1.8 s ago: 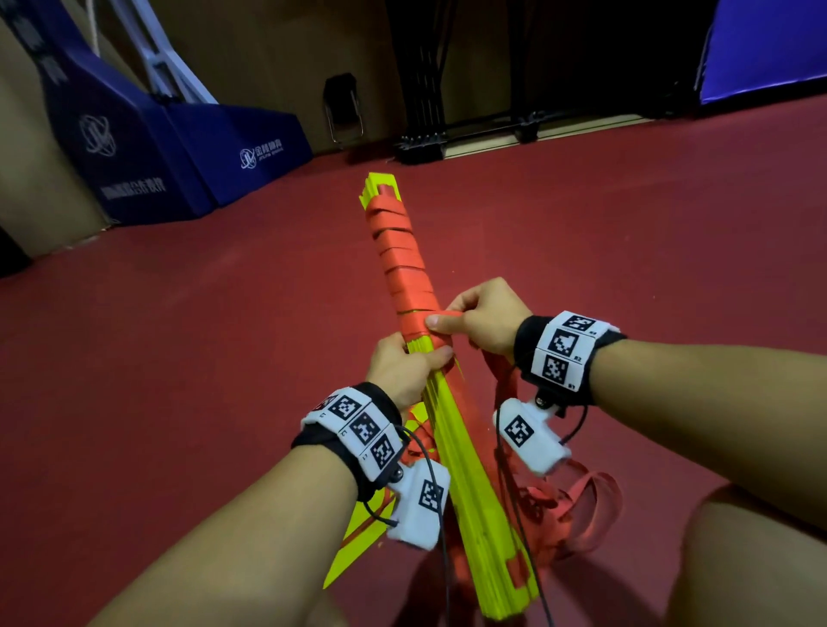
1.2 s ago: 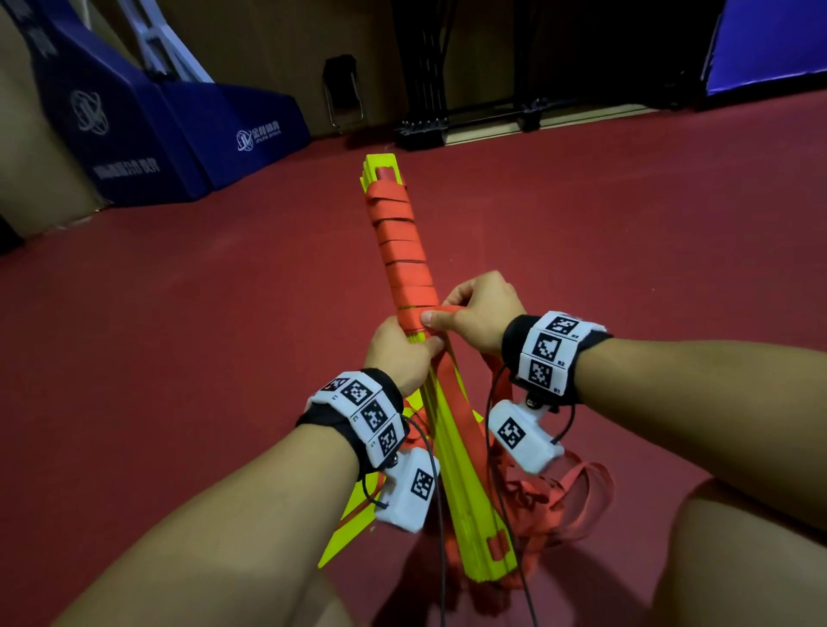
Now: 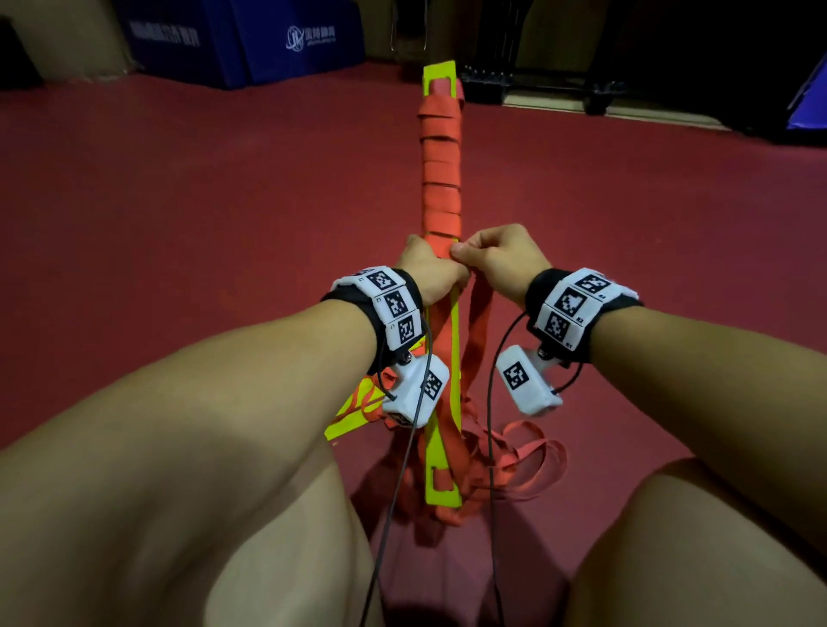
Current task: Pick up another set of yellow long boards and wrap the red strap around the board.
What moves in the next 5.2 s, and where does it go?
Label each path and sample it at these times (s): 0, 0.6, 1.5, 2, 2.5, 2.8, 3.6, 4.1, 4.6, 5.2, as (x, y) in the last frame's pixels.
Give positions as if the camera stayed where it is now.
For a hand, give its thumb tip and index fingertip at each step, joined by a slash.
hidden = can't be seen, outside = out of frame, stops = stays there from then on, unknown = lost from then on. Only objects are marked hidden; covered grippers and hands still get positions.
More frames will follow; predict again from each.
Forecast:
bundle of long yellow boards: (442, 278) (453, 275) (427, 427) (429, 468) (434, 482) (438, 487) (437, 494) (443, 500) (434, 500) (427, 494)
red strap: (479, 304) (491, 295) (456, 448) (450, 452) (454, 474) (460, 481) (456, 491) (456, 497) (452, 497) (459, 497)
left hand: (472, 278)/(434, 257) (477, 281)/(463, 263) (443, 436)/(437, 414) (438, 463)/(440, 451) (447, 454)/(445, 466) (444, 459)/(445, 467) (449, 455)/(443, 474) (448, 463)/(455, 485) (436, 459)/(441, 490) (453, 470)/(445, 474)
right hand: (448, 248)/(461, 266) (456, 233)/(470, 267) (430, 407)/(441, 427) (428, 450)/(438, 460) (443, 474)/(441, 478) (446, 477)/(453, 475) (447, 489)/(468, 507) (448, 491)/(460, 508) (450, 494)/(465, 512) (453, 480)/(478, 508)

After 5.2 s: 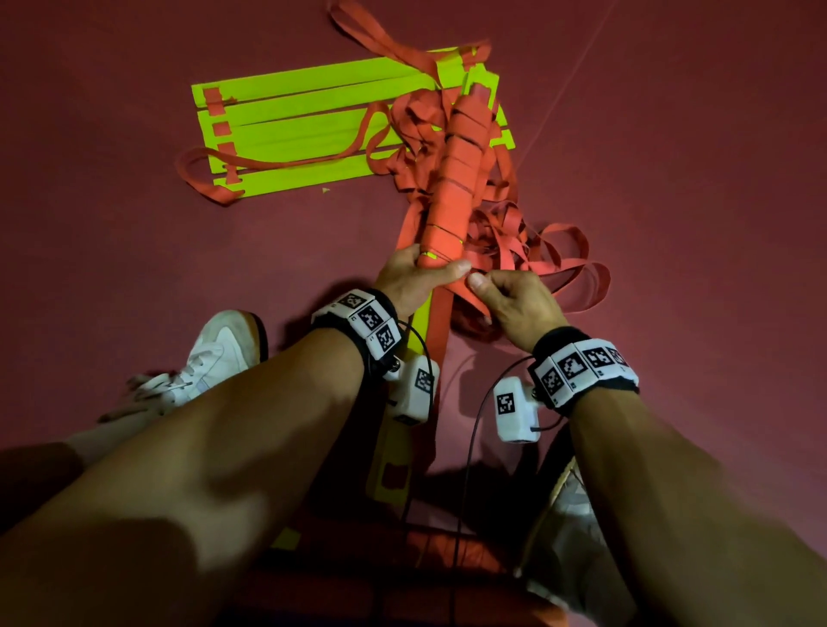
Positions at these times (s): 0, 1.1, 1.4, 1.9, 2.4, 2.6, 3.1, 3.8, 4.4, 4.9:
bundle of long yellow boards: (432, 282) (413, 246) (420, 247) (424, 252) (428, 246) (429, 245) (429, 245) (425, 241) (438, 256) (443, 275)
red strap: (472, 295) (460, 259) (468, 256) (464, 261) (472, 265) (466, 280) (460, 281) (450, 271) (456, 270) (456, 279)
left hand: (477, 262)/(459, 264) (431, 217)/(435, 235) (441, 218)/(441, 233) (459, 230)/(444, 231) (460, 229)/(441, 221) (461, 233)/(445, 224) (462, 232)/(445, 223) (454, 221)/(439, 217) (455, 235)/(458, 238) (449, 239)/(458, 247)
right hand: (471, 274)/(491, 313) (478, 282)/(475, 287) (498, 262)/(492, 281) (480, 255)/(484, 282) (479, 247)/(477, 277) (470, 282)/(471, 275) (460, 297)/(465, 293) (449, 280)/(454, 280) (463, 268)/(468, 285) (459, 273)/(467, 293)

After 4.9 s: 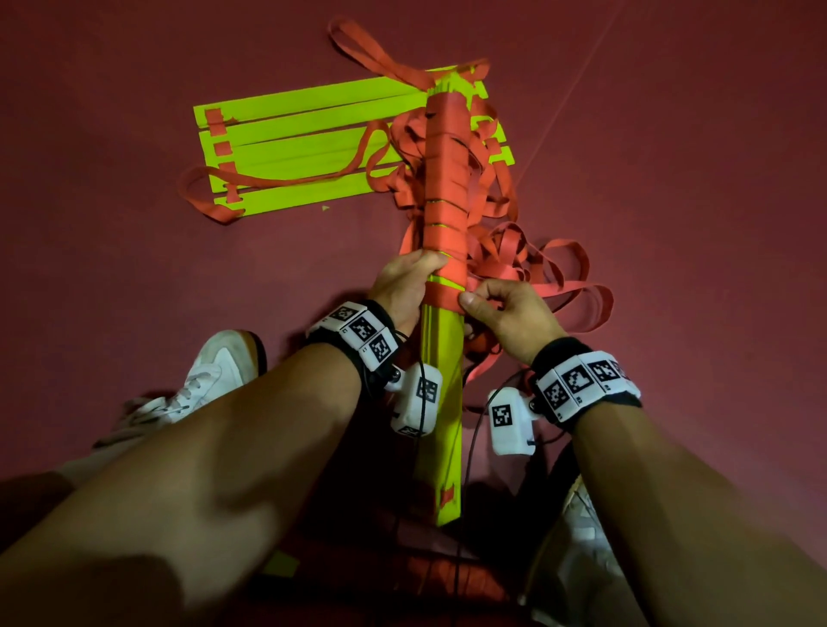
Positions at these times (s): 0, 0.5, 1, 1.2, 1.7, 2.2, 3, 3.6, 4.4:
bundle of long yellow boards: (443, 295) (436, 299) (440, 292) (432, 290) (430, 297) (444, 299) (454, 297) (457, 292) (461, 241)
red strap: (456, 299) (454, 299) (459, 297) (458, 294) (452, 307) (464, 306) (467, 303) (479, 305) (489, 284)
left hand: (449, 259)/(458, 266) (429, 252)/(437, 275) (473, 273)/(455, 268) (461, 270)/(444, 267) (448, 269)/(435, 268) (470, 291)/(434, 271) (472, 266)/(461, 275) (475, 326)/(472, 298) (482, 262)/(474, 250)
right hand: (459, 292)/(467, 312) (461, 297)/(447, 296) (459, 304)/(459, 302) (452, 298)/(465, 323) (463, 306)/(462, 319) (469, 302)/(471, 317) (474, 302)/(474, 316) (483, 319)/(482, 315) (502, 307)/(483, 276)

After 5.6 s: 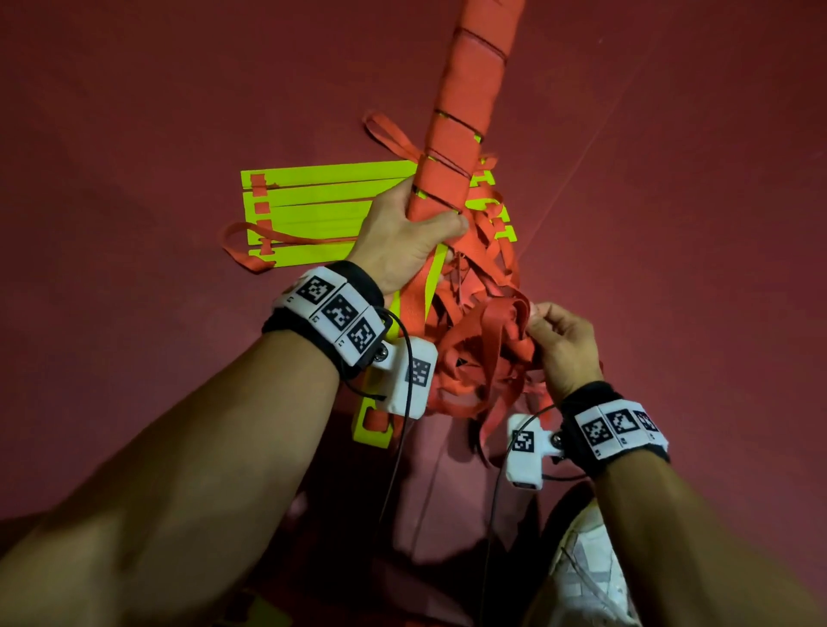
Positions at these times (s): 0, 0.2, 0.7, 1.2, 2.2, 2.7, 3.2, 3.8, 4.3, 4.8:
bundle of long yellow boards: (435, 213) (431, 206) (433, 209) (426, 208) (438, 207) (434, 207) (439, 208) (423, 203) (452, 206) (458, 212)
red strap: (507, 317) (509, 307) (510, 310) (502, 312) (483, 267) (486, 265) (497, 260) (494, 276) (493, 258) (490, 257)
left hand: (467, 220)/(455, 205) (464, 213)/(451, 201) (466, 216)/(456, 204) (460, 213)/(450, 201) (474, 215)/(464, 202) (464, 215)/(456, 202) (470, 219)/(460, 204) (457, 209)/(447, 197) (496, 217)/(483, 202) (496, 227)/(486, 212)
right hand: (525, 312)/(519, 327) (511, 319)/(511, 334) (518, 352)/(507, 292) (484, 358)/(483, 346) (476, 270)/(488, 252) (485, 275)/(499, 277) (495, 278)/(481, 267) (494, 293)/(507, 317) (488, 268)/(508, 252) (479, 271)/(501, 293)

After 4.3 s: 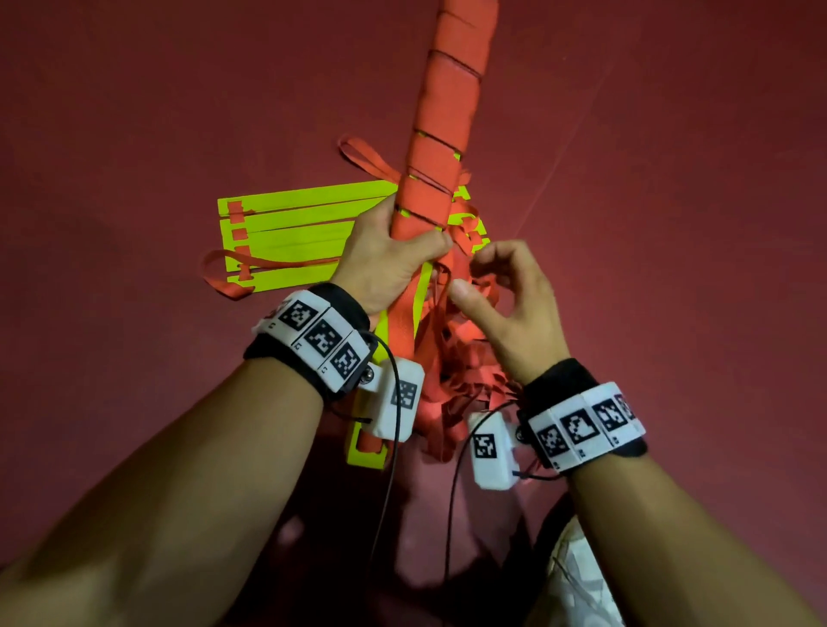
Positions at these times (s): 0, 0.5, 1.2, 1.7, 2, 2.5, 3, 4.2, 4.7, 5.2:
bundle of long yellow boards: (417, 226) (424, 231) (427, 238) (438, 251) (453, 264) (454, 294) (447, 288) (433, 284) (438, 287) (437, 305)
red strap: (461, 274) (458, 273) (464, 277) (476, 293) (480, 293) (478, 296) (462, 321) (443, 332) (448, 338) (447, 331)
left hand: (460, 235)/(448, 220) (461, 244)/(451, 230) (457, 249)/(451, 238) (492, 269)/(467, 253) (484, 279)/(479, 273) (470, 285)/(477, 278) (456, 310)/(460, 277) (437, 297)/(444, 278) (449, 317)/(449, 273) (451, 319)/(441, 269)
right hand: (456, 285)/(477, 266) (450, 287)/(472, 307) (469, 275)/(470, 305) (487, 268)/(492, 309) (484, 279)/(487, 309) (473, 289)/(481, 310) (462, 315)/(474, 335) (444, 330)/(455, 343) (442, 338)/(461, 346) (453, 328)/(461, 333)

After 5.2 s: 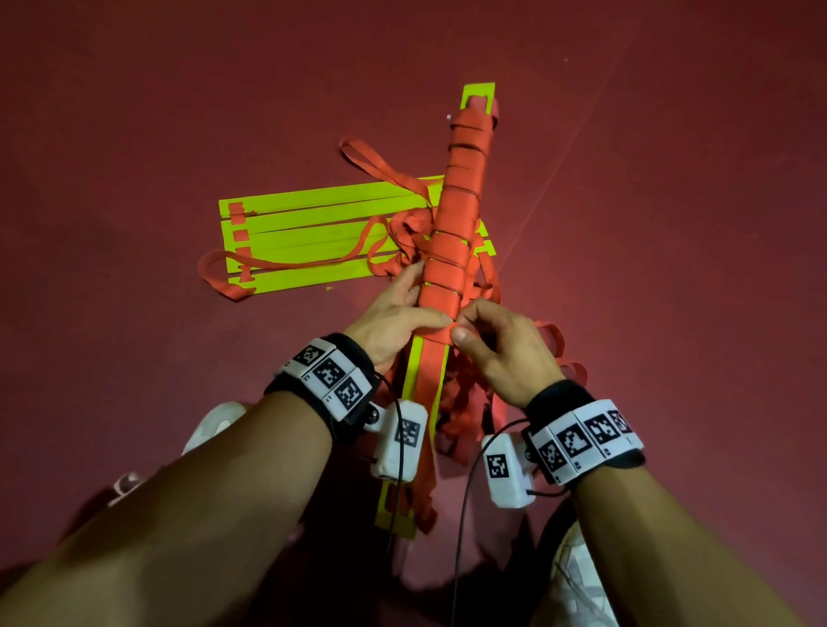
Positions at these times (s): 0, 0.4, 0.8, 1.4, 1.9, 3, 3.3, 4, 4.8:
bundle of long yellow boards: (438, 308) (449, 291) (449, 315) (463, 314) (452, 306) (467, 306) (489, 305) (468, 303) (449, 307)
red strap: (448, 334) (459, 321) (465, 319) (490, 305) (483, 313) (496, 303) (463, 369) (489, 342) (473, 349)
left hand: (452, 321)/(442, 271) (473, 361)/(432, 247) (470, 358)/(446, 243) (476, 314)/(481, 267) (465, 314)/(474, 263) (477, 280)/(471, 255) (462, 255)/(462, 260) (501, 281)/(489, 275) (465, 297)/(474, 297)
right hand: (454, 331)/(462, 336) (463, 319)/(469, 324) (466, 315)/(478, 309) (486, 315)/(470, 291) (470, 305)/(471, 316) (479, 312)/(471, 283) (451, 310)/(458, 284) (499, 258)/(482, 308) (471, 305)/(472, 303)

